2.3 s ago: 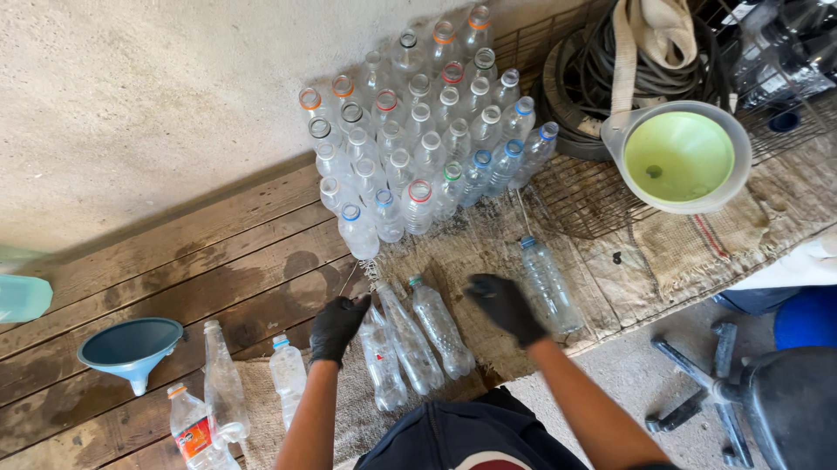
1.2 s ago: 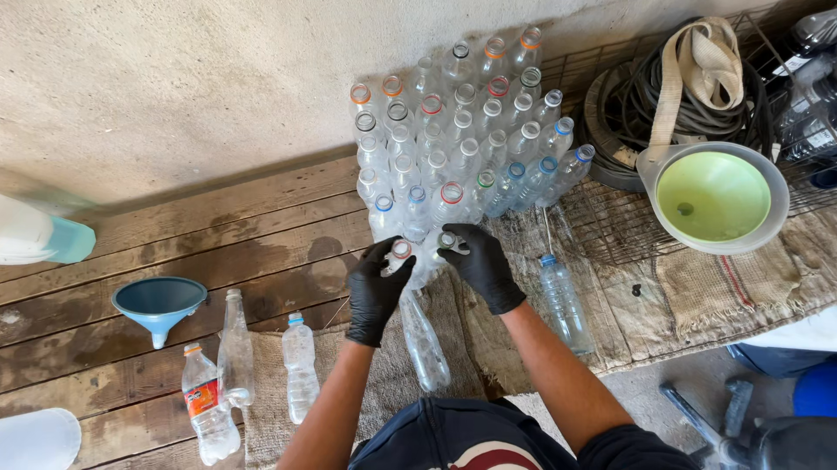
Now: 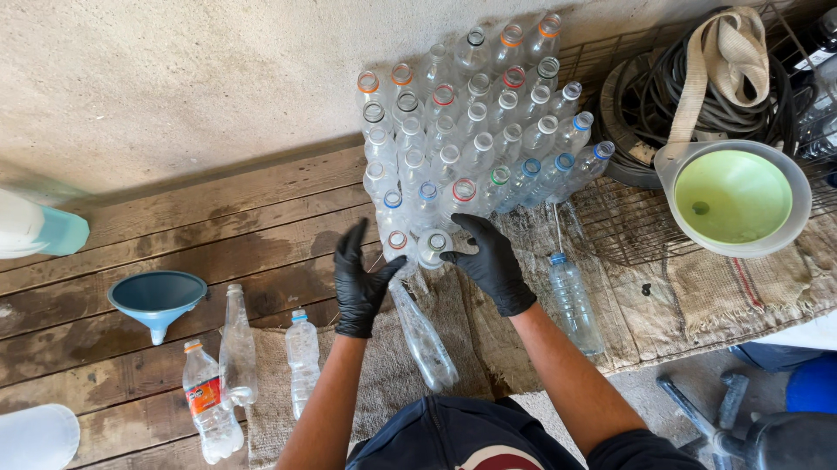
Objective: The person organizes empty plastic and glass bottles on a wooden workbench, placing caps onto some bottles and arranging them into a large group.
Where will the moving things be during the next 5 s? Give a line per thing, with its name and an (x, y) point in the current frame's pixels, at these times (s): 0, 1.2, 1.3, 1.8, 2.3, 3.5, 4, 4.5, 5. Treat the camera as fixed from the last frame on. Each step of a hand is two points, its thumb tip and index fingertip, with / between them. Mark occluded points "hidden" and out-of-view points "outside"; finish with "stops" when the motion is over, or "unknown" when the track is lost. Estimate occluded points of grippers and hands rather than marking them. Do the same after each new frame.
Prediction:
blue-tinted plastic bottle: (575, 304) (575, 304) (575, 304) (575, 304) (575, 304) (574, 309) (571, 307) (529, 235) (504, 225)
clear bottle with light blue neck ring: (303, 364) (303, 364) (303, 364) (303, 364) (303, 364) (308, 372) (361, 357) (500, 251) (483, 243)
left hand: (405, 257)/(368, 221) (370, 210)/(363, 183) (371, 209)/(363, 183) (369, 211)/(359, 184) (364, 211)/(354, 185) (314, 311)/(293, 317) (359, 322)/(342, 302) (485, 251)/(493, 227) (469, 239)/(480, 225)
right hand: (441, 251)/(451, 214) (437, 243)/(443, 218) (437, 242)/(444, 218) (436, 243)/(445, 215) (429, 255)/(442, 218) (555, 259)/(586, 239) (543, 268)/(550, 251) (532, 235)/(530, 206) (505, 225)/(500, 198)

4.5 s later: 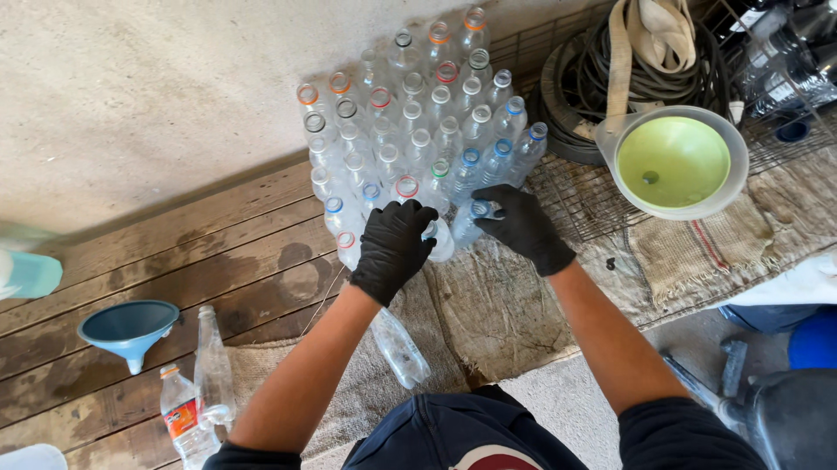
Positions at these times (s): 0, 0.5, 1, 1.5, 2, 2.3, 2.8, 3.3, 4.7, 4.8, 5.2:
slim clear bottle: (398, 346) (398, 346) (398, 346) (398, 346) (382, 316) (452, 359) (534, 287) (543, 209) (512, 190) stops
blue-tinted plastic bottle: (471, 222) (452, 216) stops
slim clear bottle: (213, 368) (213, 368) (213, 368) (213, 368) (216, 372) (241, 368) (424, 331) (514, 219) (482, 196) stops
left hand: (432, 244)/(435, 218) (421, 234)/(427, 218) (420, 253)/(413, 231) (299, 365)/(291, 360) (219, 328)/(204, 327) (242, 322)/(222, 322) (417, 297)/(400, 275) (508, 222)/(513, 198) (413, 222)/(411, 204) (423, 230)/(417, 213) (424, 226)/(425, 215)
right hand: (476, 222)/(470, 194) (455, 217)/(446, 190) (460, 229)/(461, 180) (380, 340)/(380, 309) (378, 341)/(390, 301) (425, 360)/(434, 328) (539, 263)/(558, 247) (542, 201)/(542, 174) (527, 194)/(531, 144) (523, 194)/(531, 142) (479, 217)/(476, 207)

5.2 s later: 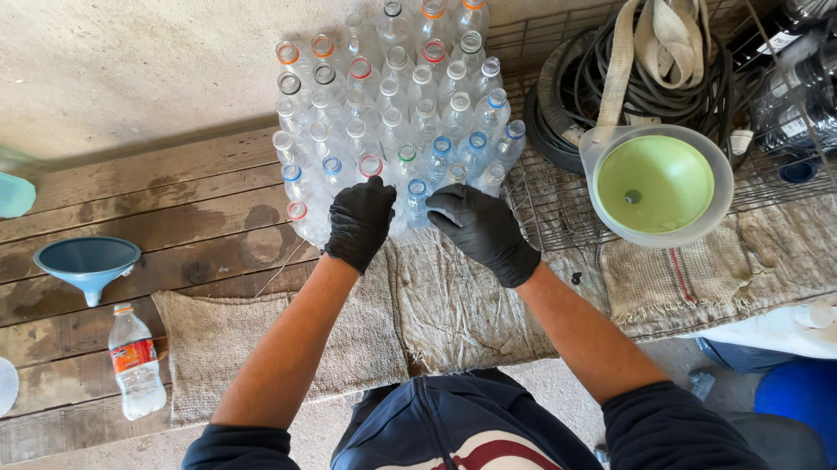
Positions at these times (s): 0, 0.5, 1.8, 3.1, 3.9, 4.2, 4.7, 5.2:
plastic bottle with orange-red label: (136, 362) (136, 362) (136, 362) (353, 353) (513, 213) (510, 210) stops
left hand: (388, 211)/(388, 200) (355, 219)/(350, 200) (275, 216)/(258, 200) (340, 384)/(337, 328) (315, 271)/(252, 238) (329, 255)/(252, 213) (321, 233)/(277, 206) (327, 218)/(307, 194)
right hand: (431, 211)/(428, 201) (446, 245)/(445, 239) (449, 282)/(448, 275) (361, 365)/(368, 311) (524, 209)/(532, 197) (518, 198)/(529, 184) (518, 196)/(527, 182) (518, 200)/(525, 179)

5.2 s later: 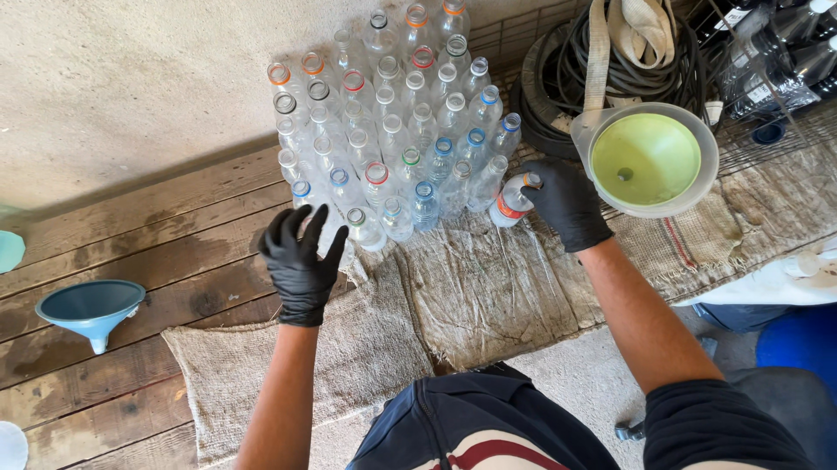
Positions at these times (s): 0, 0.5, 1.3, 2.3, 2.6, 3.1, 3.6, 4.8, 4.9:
slim clear bottle: (485, 184) (485, 184) (485, 184) (485, 184) (485, 184) (485, 184) (492, 188) (491, 216) (494, 215)
plastic bottle with orange-red label: (513, 201) (517, 201) (520, 204) (521, 204) (520, 203) (521, 201) (523, 192) (529, 176) (524, 175)
left hand: (342, 228)/(321, 206) (360, 223)/(359, 203) (392, 214)/(394, 199) (423, 189)/(415, 191) (422, 190)/(414, 188) (461, 186)/(465, 148) (523, 164)/(501, 159) (505, 197)/(495, 203) (513, 191)/(498, 195)

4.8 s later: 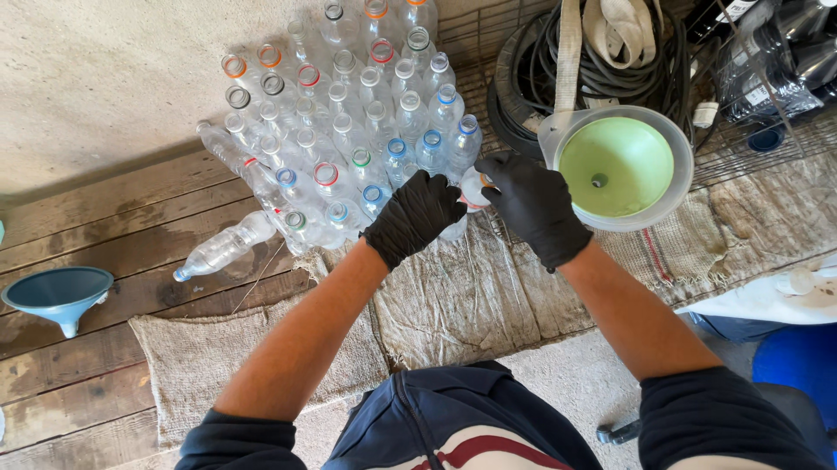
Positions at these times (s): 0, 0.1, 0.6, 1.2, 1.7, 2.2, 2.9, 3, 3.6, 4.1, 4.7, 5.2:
clear bottle with red neck ring: (271, 200) (271, 200) (271, 200) (271, 200) (271, 200) (271, 200) (271, 200) (273, 218) (263, 242) (261, 248) (270, 242) (270, 242)
left hand: (458, 207)/(447, 213) (466, 201)/(450, 205) (461, 186)/(445, 197) (412, 220)/(426, 187) (286, 291)/(270, 279) (212, 307)/(198, 289) (275, 180)/(256, 180) (278, 179)/(255, 179) (288, 250)/(270, 218) (285, 254)/(264, 219) (281, 259)/(257, 221) (205, 269)/(177, 239)
right hand: (486, 191)/(480, 170) (481, 187)/(478, 168) (477, 183)/(465, 153) (479, 198)/(482, 138) (439, 208)/(433, 186) (384, 292)/(380, 285) (367, 359)/(369, 347) (373, 356)/(375, 342) (366, 319)/(370, 309) (358, 326)/(358, 315) (330, 313)/(327, 298) (223, 256)/(205, 207)

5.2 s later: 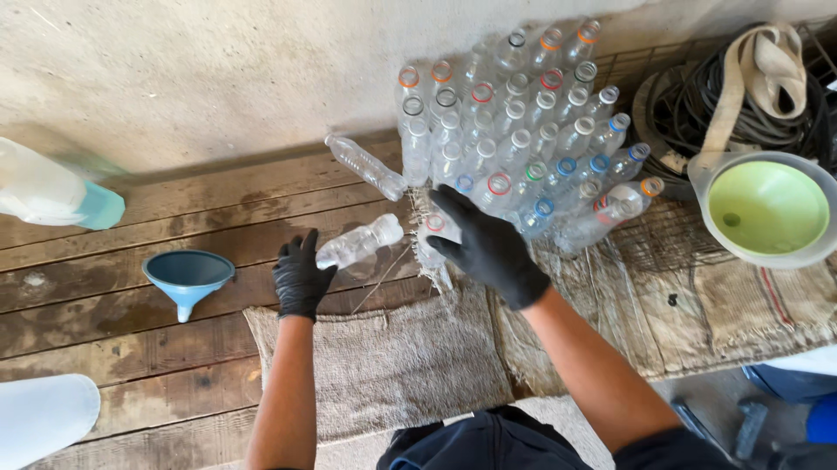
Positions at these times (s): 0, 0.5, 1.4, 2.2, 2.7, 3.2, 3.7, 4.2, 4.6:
clear ribbed bottle with white neck: (368, 167) (368, 167) (368, 167) (368, 167) (368, 167) (370, 174) (370, 180) (420, 178) (416, 180)
clear bottle with dark blue neck ring: (357, 244) (356, 249) (422, 207) stops
left hand: (338, 264)/(317, 231) (319, 271)/(320, 259) (425, 204)/(423, 174) (417, 200)/(423, 177) (401, 192)/(409, 155) (364, 144)/(328, 153) (374, 181)/(348, 166) (412, 197)/(404, 157) (391, 193)/(394, 163)
right hand: (434, 246)/(427, 197) (552, 285)/(553, 252) (610, 293)/(615, 269) (581, 275)/(581, 252) (433, 232)/(426, 188) (435, 237)/(432, 192) (440, 245)/(434, 200) (436, 237)/(431, 193) (472, 247)/(456, 191)

